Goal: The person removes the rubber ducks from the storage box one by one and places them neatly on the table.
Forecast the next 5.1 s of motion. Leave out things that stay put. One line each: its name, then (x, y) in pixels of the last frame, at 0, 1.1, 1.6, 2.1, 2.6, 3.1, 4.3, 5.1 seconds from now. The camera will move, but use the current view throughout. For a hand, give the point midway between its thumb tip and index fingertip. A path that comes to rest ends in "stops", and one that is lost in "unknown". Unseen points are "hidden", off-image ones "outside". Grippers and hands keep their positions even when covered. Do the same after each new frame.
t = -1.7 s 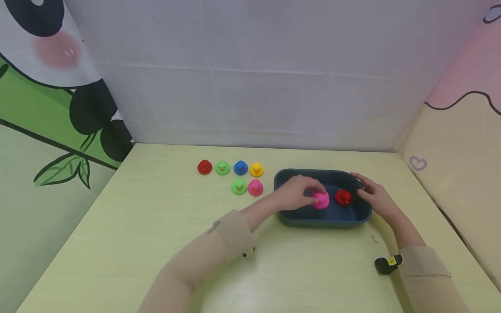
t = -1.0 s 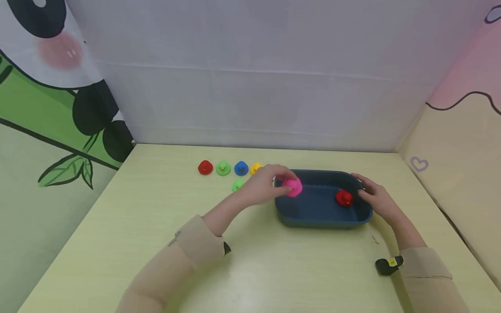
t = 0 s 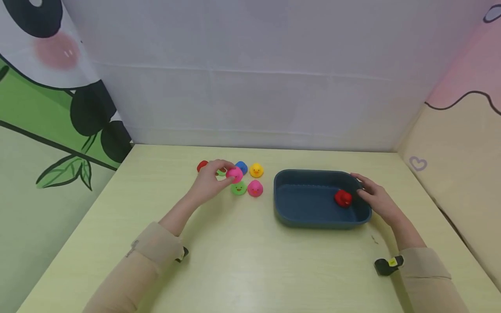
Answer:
pink rubber duck: (235, 175) (222, 186) stops
left hand: (229, 173) (215, 181) (214, 183) (215, 178) (227, 175) (247, 172) (310, 173) (333, 181)

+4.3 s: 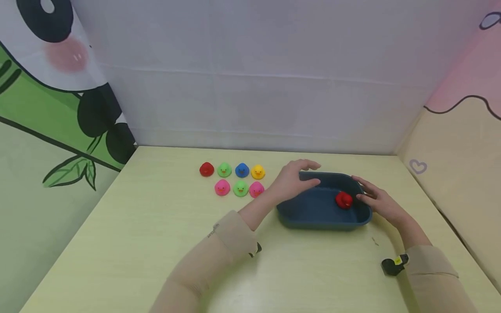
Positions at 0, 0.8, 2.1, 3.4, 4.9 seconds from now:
red rubber duck: (344, 200) (344, 200) (345, 201) (337, 194) (311, 179)
left hand: (312, 174) (334, 182) (340, 199) (333, 190) (305, 174)

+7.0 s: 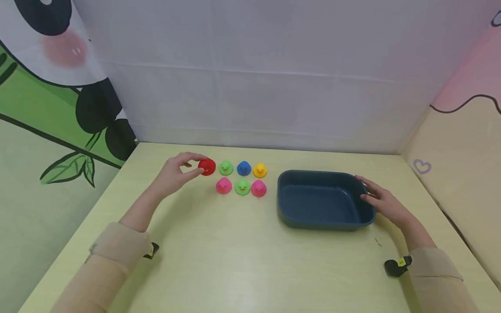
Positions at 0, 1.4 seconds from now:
red rubber duck: (207, 167) (204, 184)
left hand: (198, 164) (196, 179)

